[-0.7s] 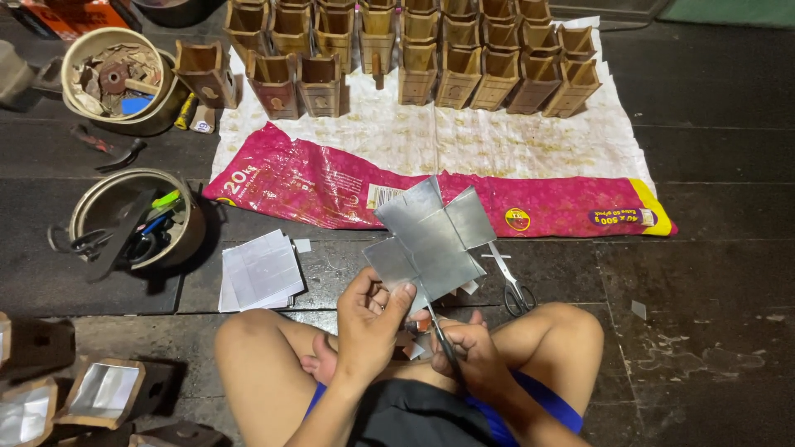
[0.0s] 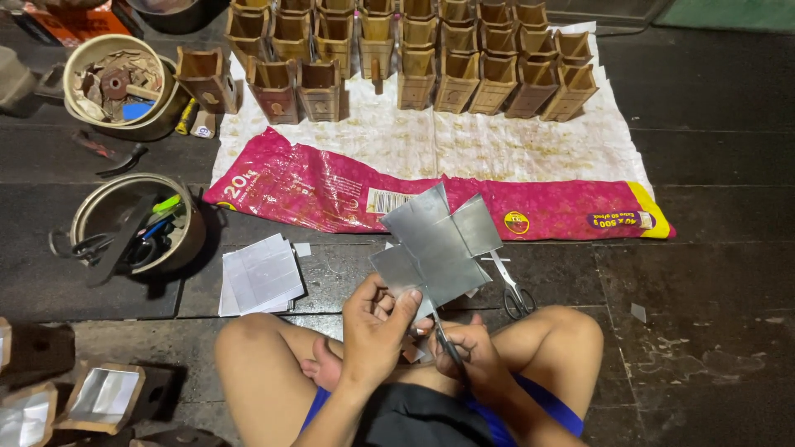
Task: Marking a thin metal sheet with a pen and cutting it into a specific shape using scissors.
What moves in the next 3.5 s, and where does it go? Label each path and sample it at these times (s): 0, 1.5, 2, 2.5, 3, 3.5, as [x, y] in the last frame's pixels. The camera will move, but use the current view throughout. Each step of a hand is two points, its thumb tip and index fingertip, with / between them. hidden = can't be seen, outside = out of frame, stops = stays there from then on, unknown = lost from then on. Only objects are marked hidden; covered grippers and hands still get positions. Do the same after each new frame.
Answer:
cross-shaped thin metal sheet: [437, 248] [428, 251] [431, 263] [392, 260] [354, 252] [331, 254]
black-handled scissors: [447, 345] [477, 323] [433, 335] [426, 379] [478, 283] hidden
left hand: [414, 299]/[409, 283] [402, 286]/[406, 280] [411, 300]/[405, 294] [381, 292]/[381, 290] [358, 281]/[354, 285] [338, 279]/[333, 282]
right hand: [433, 357]/[455, 369] [459, 340]/[445, 321] [435, 328]/[440, 318] [432, 347]/[438, 357] [484, 300]/[499, 295] [469, 298]/[470, 299]

